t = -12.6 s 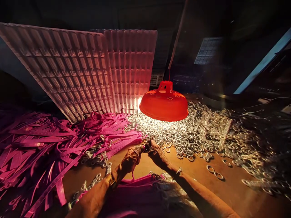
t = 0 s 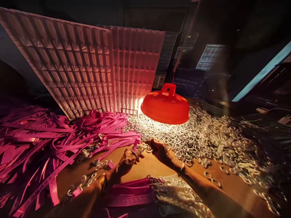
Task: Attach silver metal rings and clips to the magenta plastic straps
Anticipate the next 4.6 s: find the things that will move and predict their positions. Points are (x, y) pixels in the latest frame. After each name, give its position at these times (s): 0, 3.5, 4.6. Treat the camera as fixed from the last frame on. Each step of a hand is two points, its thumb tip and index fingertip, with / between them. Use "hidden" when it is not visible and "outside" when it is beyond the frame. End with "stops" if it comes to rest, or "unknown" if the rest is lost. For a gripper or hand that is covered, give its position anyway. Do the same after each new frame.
magenta plastic strap: (135, 147) (130, 170) outside
left hand: (143, 149)/(144, 150) (142, 149)/(139, 154) (159, 217)/outside
right hand: (153, 147)/(149, 149) (144, 145)/(145, 148) outside

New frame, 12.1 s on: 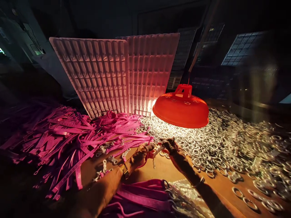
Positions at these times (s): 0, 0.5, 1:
magenta plastic strap: (148, 154) (150, 162) (149, 169)
silver clip with ring: (158, 150) (164, 146) (163, 149)
left hand: (154, 144)/(155, 146) (157, 147)/(153, 149) (162, 151)/(155, 156)
right hand: (166, 143)/(166, 143) (162, 145)/(162, 146) (162, 147)/(161, 151)

